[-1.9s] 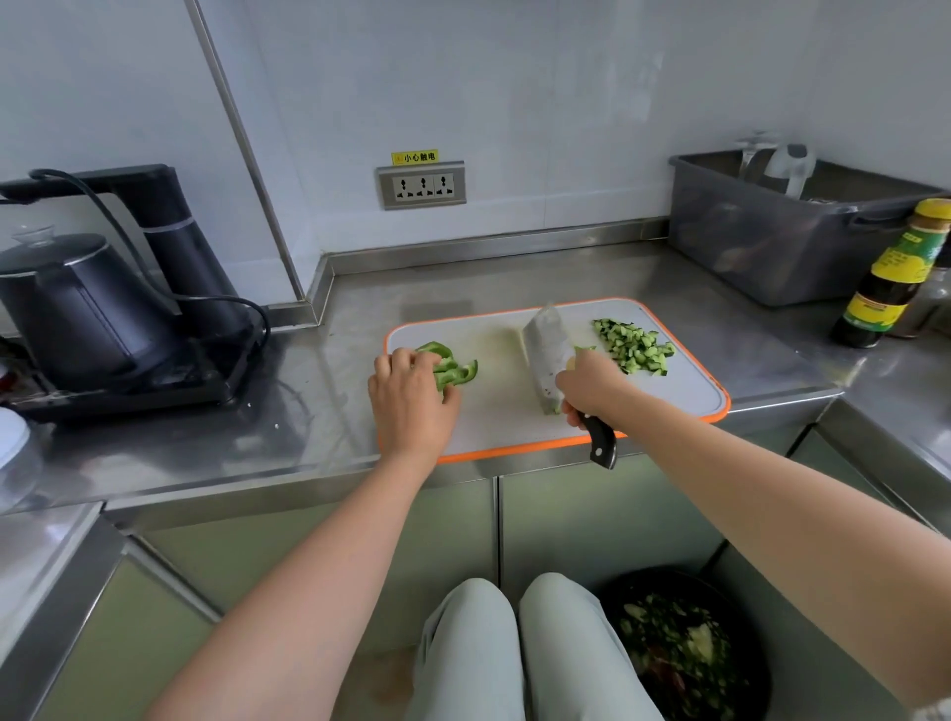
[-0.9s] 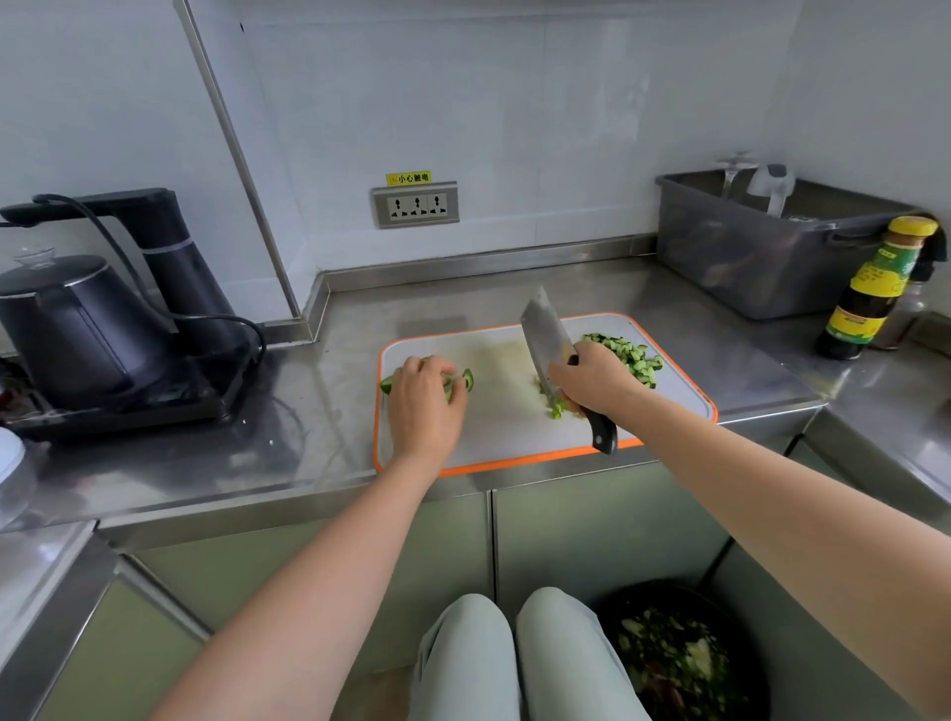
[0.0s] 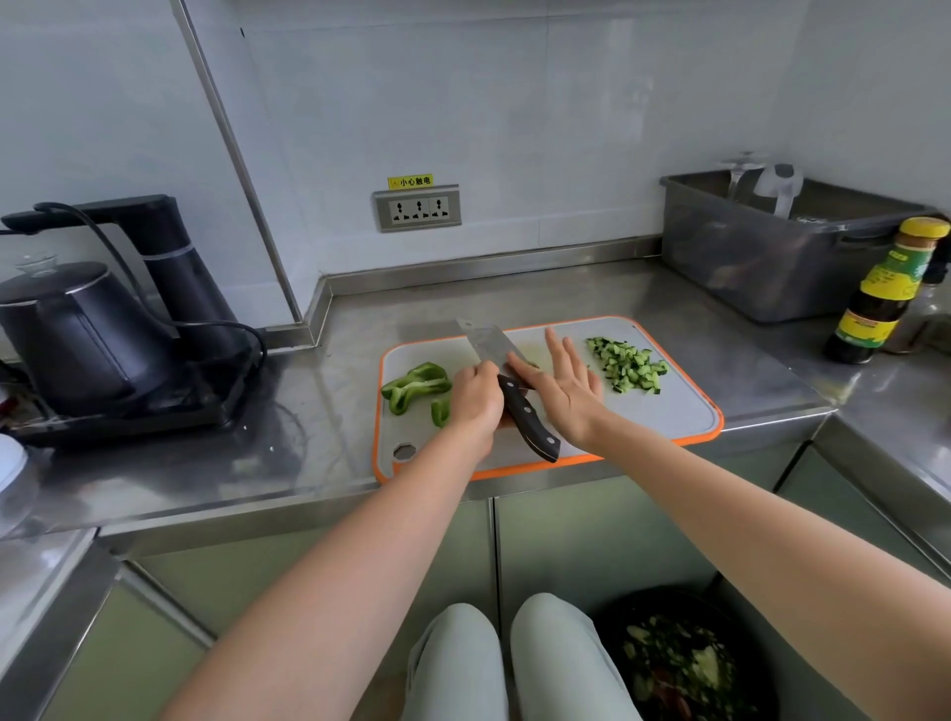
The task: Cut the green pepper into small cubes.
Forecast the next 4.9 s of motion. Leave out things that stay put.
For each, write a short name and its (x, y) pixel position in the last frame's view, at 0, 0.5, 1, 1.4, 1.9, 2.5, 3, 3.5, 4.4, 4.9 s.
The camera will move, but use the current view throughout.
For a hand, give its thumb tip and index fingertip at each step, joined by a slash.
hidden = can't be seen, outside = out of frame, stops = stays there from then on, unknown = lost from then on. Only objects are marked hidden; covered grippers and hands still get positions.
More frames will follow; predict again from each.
cleaver with black handle: (502, 367) (502, 368) (496, 352) (516, 388) (511, 391) (494, 386) (492, 387) (488, 389) (481, 389) (483, 381)
green pepper piece: (441, 410) (441, 410) (448, 405) (453, 400) (473, 390) (469, 398) stops
small pile of diced green pepper: (545, 393) (547, 402) (577, 380) stops
left hand: (489, 371)/(509, 373) (492, 365)/(502, 377) (493, 345)/(504, 379) (441, 413)/(440, 412) (489, 408)/(477, 405) (464, 403)/(463, 416) (467, 408)/(467, 417) (467, 410)/(470, 417) (468, 413)/(459, 436) (467, 413)/(468, 430)
right hand: (525, 367)/(502, 350) (541, 369)/(526, 357) (495, 392)/(500, 375) (531, 399)/(532, 413) (537, 406)/(536, 413) (517, 401)/(514, 401) (516, 400)/(515, 398) (510, 400)/(511, 401) (506, 400)/(504, 409) (507, 397)/(505, 397)

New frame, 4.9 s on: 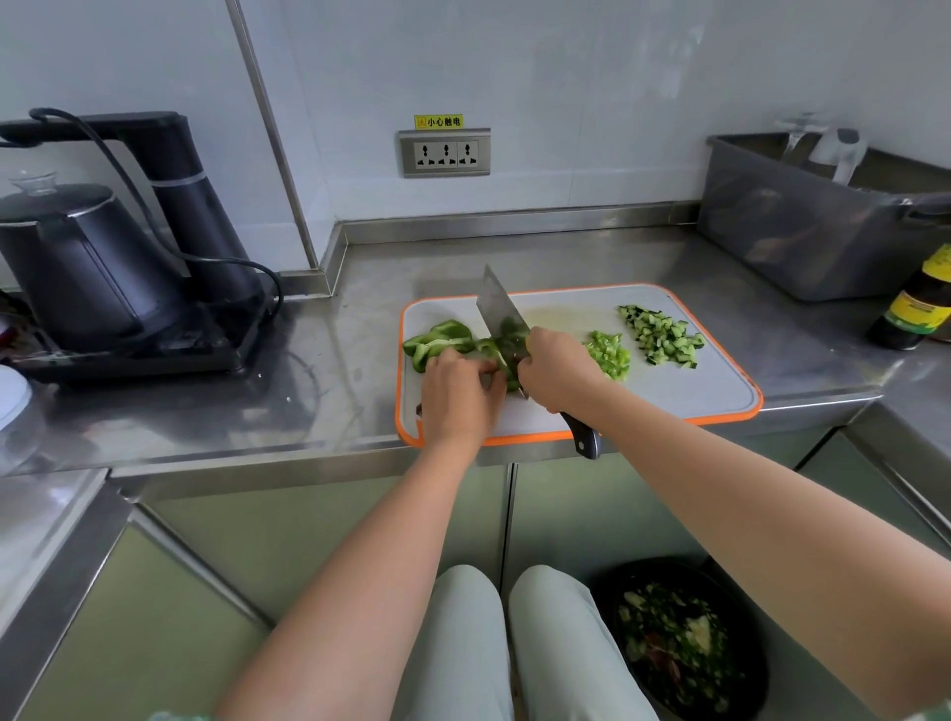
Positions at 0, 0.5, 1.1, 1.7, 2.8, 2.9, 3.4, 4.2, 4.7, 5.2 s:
cleaver with black handle: (514, 343) (543, 338) (531, 348) (524, 346) (525, 336) (536, 318) (523, 352) (542, 334) (555, 340) (569, 320)
left hand: (494, 377)/(494, 394) (497, 370)/(484, 362) (499, 374)/(498, 382) (493, 366)/(491, 378) (496, 368)/(499, 375) (495, 369)/(495, 375) (494, 371)/(498, 378) (496, 389)/(495, 388) (491, 372)/(481, 389) (497, 374)/(532, 352)
right hand: (539, 362)/(537, 363) (567, 350)/(569, 354) (554, 361)/(551, 364) (548, 356)/(549, 360) (546, 349)/(545, 353) (555, 332)/(556, 338) (545, 358)/(545, 361) (567, 353)/(562, 352) (581, 354)/(576, 355) (583, 333)/(589, 343)

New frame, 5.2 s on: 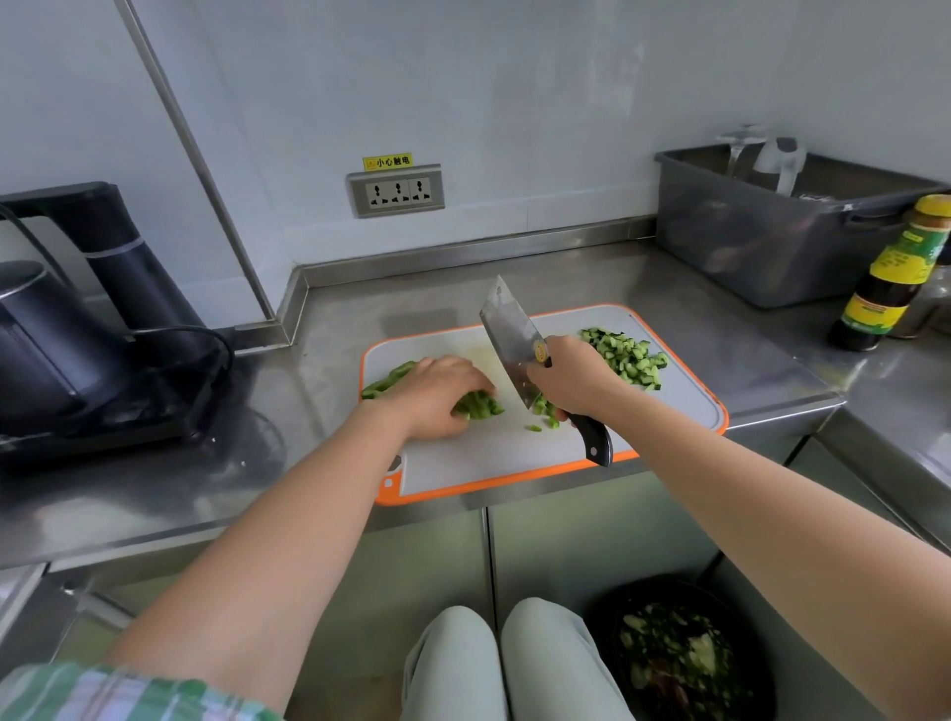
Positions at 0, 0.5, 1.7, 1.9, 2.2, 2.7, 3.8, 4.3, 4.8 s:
cleaver with black handle: (525, 354) (513, 367) (507, 384) (504, 376) (507, 381) (508, 370) (505, 387) (501, 385) (502, 372)
left hand: (458, 414)/(493, 386) (468, 404)/(464, 396) (486, 418)/(477, 402) (486, 419)/(478, 404) (491, 417)/(483, 404) (485, 417)/(479, 403) stops
right hand: (540, 365)/(546, 376) (534, 377)/(540, 384) (537, 400)/(535, 405) (527, 383)/(530, 390) (535, 392)/(533, 400) (532, 382)/(531, 386) (531, 401)/(529, 403) (530, 402)/(528, 409) (523, 381)/(523, 385)

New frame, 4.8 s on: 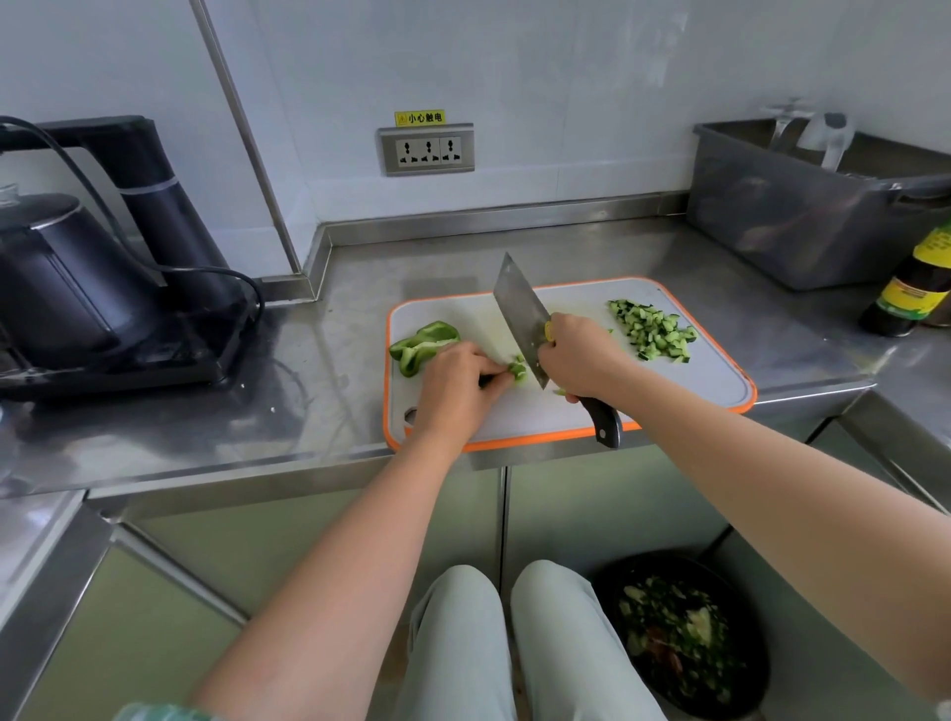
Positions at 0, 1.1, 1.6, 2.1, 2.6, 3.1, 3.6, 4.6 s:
cleaver with black handle: (535, 333) (533, 350) (530, 342) (536, 337) (524, 349) (526, 344) (529, 344) (519, 355)
right hand: (556, 343)/(556, 347) (562, 367)/(560, 375) (560, 358)/(556, 360) (558, 347)/(558, 353) (552, 362)/(549, 367) (555, 363)/(551, 364) (557, 357)/(555, 359) (546, 368)/(543, 375)

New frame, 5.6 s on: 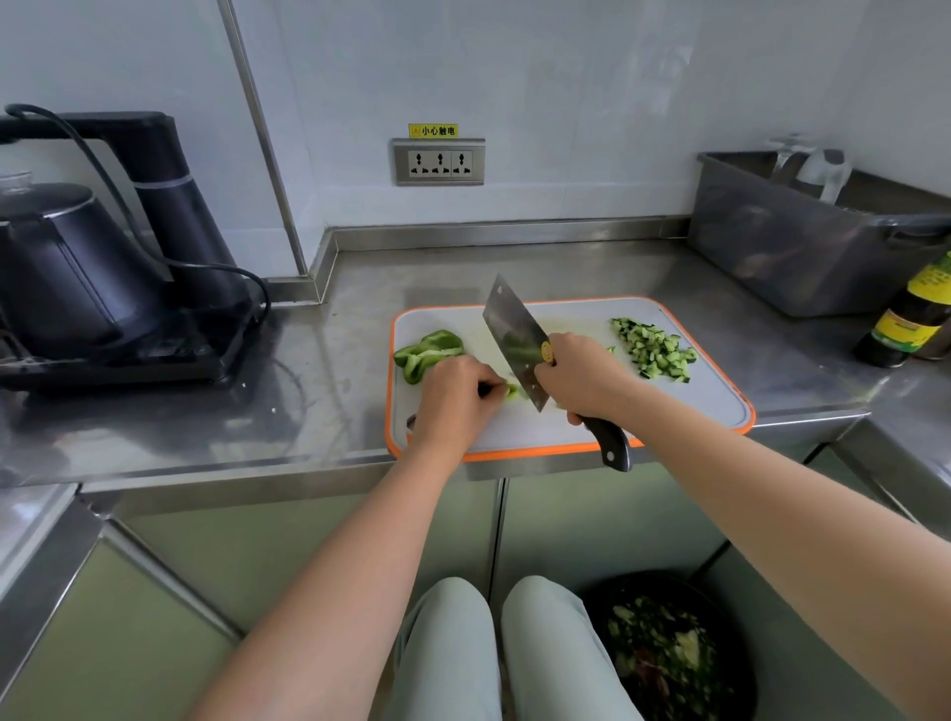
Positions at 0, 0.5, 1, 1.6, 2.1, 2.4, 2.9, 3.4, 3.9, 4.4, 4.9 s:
cleaver with black handle: (530, 354) (521, 361) (517, 366) (522, 369) (523, 356) (512, 363) (565, 356) (569, 359) (563, 352) (565, 352) (554, 350)
green pepper piece: (502, 389) (502, 389) (498, 387) (499, 388) (499, 388) (495, 387) (501, 391) (528, 382) (530, 384) (523, 383) (522, 383)
small pile of diced green pepper: (603, 360) (603, 360) (603, 360) (603, 360) (603, 360) (603, 360) (579, 400) stops
left hand: (499, 387)/(496, 395) (500, 388)/(492, 400) (501, 388)/(497, 395) (500, 388)/(495, 398) (494, 386)/(497, 396) (494, 388)/(492, 402) (502, 394)/(509, 386) (535, 385)/(525, 370) (527, 384)/(530, 375) (527, 384)/(523, 368) (512, 391)/(521, 378)
right hand: (555, 366)/(554, 370) (546, 374)/(546, 380) (545, 384)/(541, 388) (552, 387)/(546, 392) (552, 372)/(547, 376) (537, 380)/(535, 382) (585, 366)/(582, 366) (587, 367)/(588, 371) (590, 368)/(588, 373) (584, 357)/(586, 363) (575, 358)/(578, 366)

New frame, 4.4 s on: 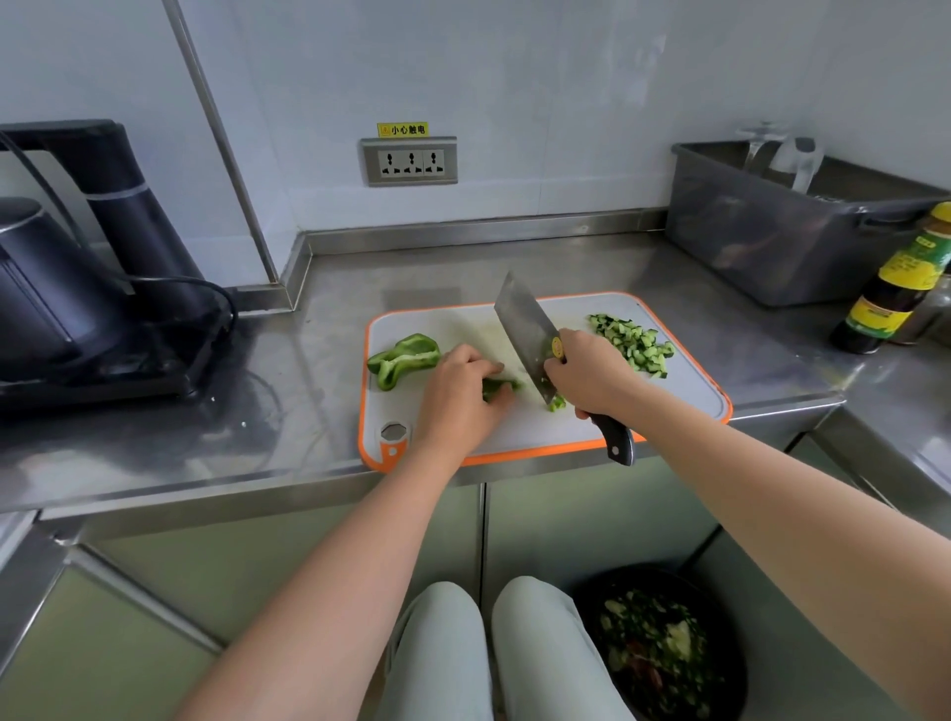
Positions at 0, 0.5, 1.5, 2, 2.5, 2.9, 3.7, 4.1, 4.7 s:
cleaver with black handle: (539, 352) (529, 351) (523, 364) (525, 361) (524, 353) (521, 357) (522, 358) (515, 357) (521, 367)
left hand: (504, 386)/(500, 370) (489, 393)/(498, 380) (492, 392)/(494, 385) stops
right hand: (559, 356)/(561, 363) (550, 358)/(553, 366) (550, 379)/(547, 383) (553, 374)/(551, 377) (550, 364)/(549, 369) (541, 366)/(543, 373) (548, 371)/(548, 375) (538, 368)/(537, 375) (540, 374)/(546, 381)

